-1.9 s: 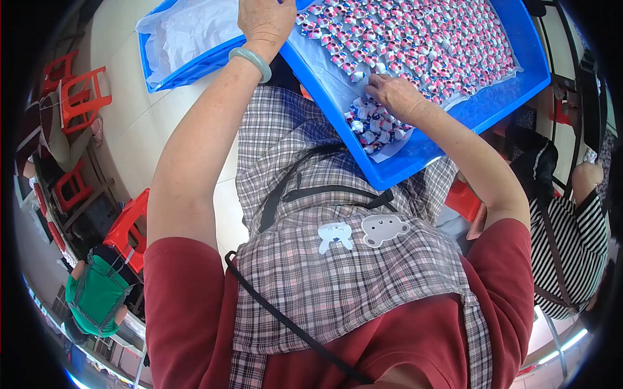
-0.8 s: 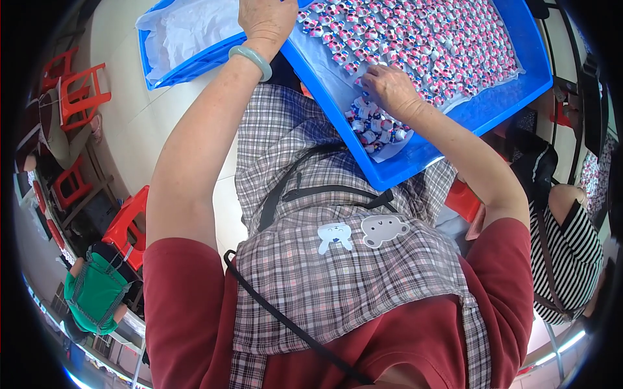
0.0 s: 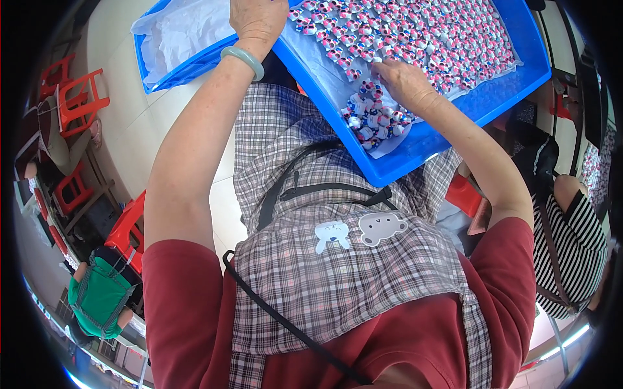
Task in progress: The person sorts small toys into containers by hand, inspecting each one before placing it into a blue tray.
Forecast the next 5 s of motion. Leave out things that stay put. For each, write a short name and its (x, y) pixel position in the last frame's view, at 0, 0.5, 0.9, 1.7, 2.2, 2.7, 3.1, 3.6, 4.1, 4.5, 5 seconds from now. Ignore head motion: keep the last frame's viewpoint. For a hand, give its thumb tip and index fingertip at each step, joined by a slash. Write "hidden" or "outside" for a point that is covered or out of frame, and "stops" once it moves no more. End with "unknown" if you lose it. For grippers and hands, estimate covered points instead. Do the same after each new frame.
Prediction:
right hand: (385, 77)/(379, 72) (370, 88)/(372, 78) (372, 86)/(373, 77) (365, 87)/(367, 75) (386, 94)/(374, 84) (379, 84)/(377, 75) (411, 106)/(409, 100) (403, 105)/(398, 95) (393, 99)/(384, 85) (389, 94)/(372, 86) (378, 77)/(383, 65)

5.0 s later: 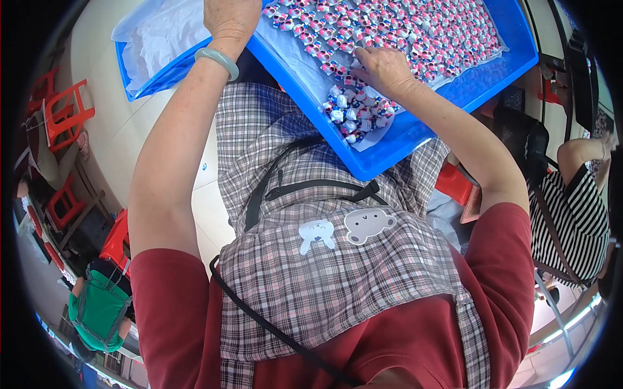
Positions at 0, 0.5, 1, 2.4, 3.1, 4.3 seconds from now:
right hand: (359, 69)/(363, 56) (377, 62)/(369, 55) (407, 85)/(404, 83) (406, 99)/(395, 98) (412, 97)/(406, 94) (379, 124)/(363, 92)

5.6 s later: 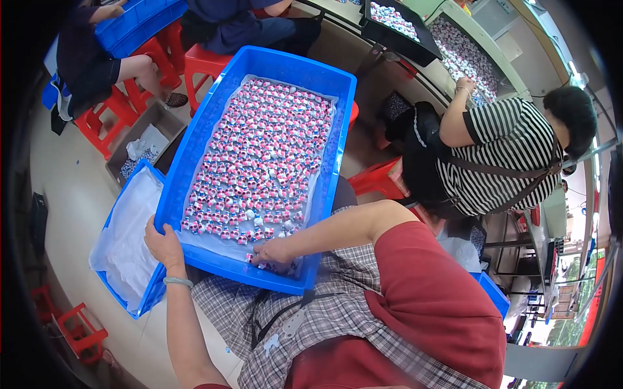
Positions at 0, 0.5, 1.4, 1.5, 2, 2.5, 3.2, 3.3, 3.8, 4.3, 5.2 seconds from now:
blue tray of pink toys: (263, 160) (261, 162) (259, 164) (261, 161) (254, 177) (262, 194) (260, 195) (260, 194) (256, 187) (258, 185) (261, 157)
handful of white, blue and pink toys: (275, 259) (272, 264) (328, 135) (367, 77) hidden hidden hidden hidden hidden hidden hidden
handful of pink and white toys: hidden hidden (284, 257) (284, 257) (284, 257) (284, 257) (281, 263) (285, 263) (285, 263) (283, 263) (275, 199)
left hand: (164, 225)/(152, 216) (161, 226)/(149, 217) (161, 228)/(149, 219) (161, 230)/(149, 221) (154, 238)/(141, 230) (156, 234)/(144, 228) (166, 223)/(154, 215) (167, 221)/(155, 213) (165, 220)/(155, 212) (166, 223)/(153, 216) (163, 229)/(151, 220)
right hand: (278, 271)/(257, 264) (261, 272)/(256, 265) (330, 115)/(320, 116) (372, 63)/(366, 63) (353, 20)/(354, 19) (290, 127)/(276, 123) (297, 268)/(269, 254) (297, 268)/(270, 258) (295, 270)/(277, 263) (300, 272)/(286, 267) (274, 215)/(261, 213)

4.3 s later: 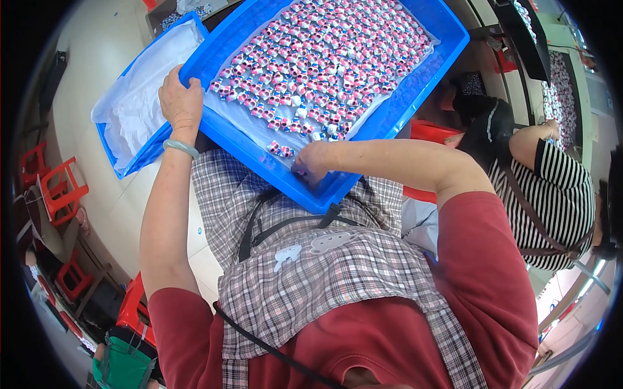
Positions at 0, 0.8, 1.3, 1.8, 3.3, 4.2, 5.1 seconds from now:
blue tray of pink toys: (321, 76) (334, 52) (327, 68) (313, 87) (322, 82) stops
handful of pink and white toys: (304, 169) (350, 102) hidden hidden hidden hidden hidden
small bunch of toy figures: hidden hidden hidden hidden (249, 89) (258, 131) (234, 108)
left hand: (192, 78)/(180, 66) (185, 83)/(176, 70) (178, 94)/(166, 82) (172, 93)/(161, 84) (248, 81)/(249, 68) (246, 98)/(274, 92) (218, 86)/(235, 76)
right hand: (315, 187)/(302, 174) (334, 119)/(318, 108) (548, 28)/(544, 29) outside (250, 95)/(253, 92) (253, 137)/(246, 128) (290, 121)/(288, 113)

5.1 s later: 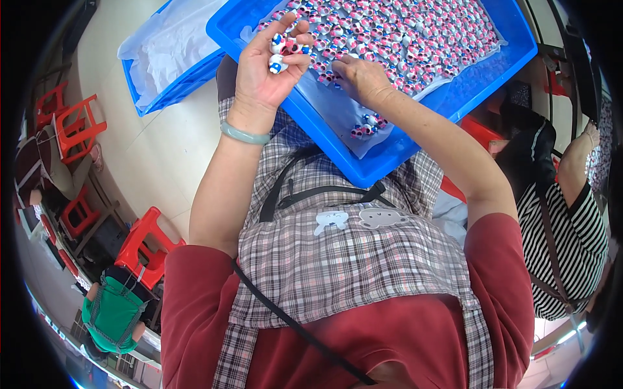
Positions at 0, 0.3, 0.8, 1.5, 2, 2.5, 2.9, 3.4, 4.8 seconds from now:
small bunch of toy figures: (284, 51) (257, 42) (263, 46) (264, 45) (268, 44) (265, 45) (265, 46) (269, 45) (262, 50)
left hand: (270, 24)/(292, 17) (233, 19)/(238, 12) (249, 17)/(270, 5) (251, 17)/(272, 6) (256, 15)/(278, 5) (235, 26)/(250, 18) (241, 29)/(262, 18) (257, 16)/(281, 6) (249, 21)/(276, 9)
right hand: (339, 80)/(338, 71) (338, 83)/(340, 73) (327, 78)/(313, 74) (341, 85)/(334, 78) (347, 77)/(342, 65) (371, 104)/(365, 93) (365, 95)/(356, 89) (343, 83)/(342, 72) (356, 89)/(347, 79)

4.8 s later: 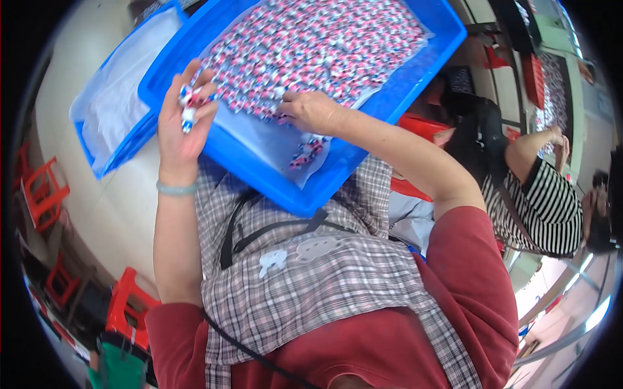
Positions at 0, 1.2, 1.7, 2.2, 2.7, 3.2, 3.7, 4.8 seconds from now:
small bunch of toy figures: (193, 104) (236, 114) (202, 106) (157, 127) (155, 143) (161, 132) (182, 121) (162, 127)
single pink and white toy figure: hidden (258, 100) (275, 93) (221, 92) (195, 86) (192, 85) hidden hidden
left hand: (177, 78)/(200, 60) (236, 91)/(249, 77) (206, 82)/(215, 72) (153, 105)/(158, 93) (152, 123)/(158, 109) (156, 117)/(161, 95) (191, 109)/(174, 78) (137, 111)/(162, 91)
right hand: (292, 119)/(282, 111) (249, 107)/(252, 94) (269, 100)/(267, 88) (219, 102)/(208, 89) (204, 92)/(193, 88) (209, 76)/(199, 73) (200, 111)/(175, 101) (191, 104)/(174, 94)

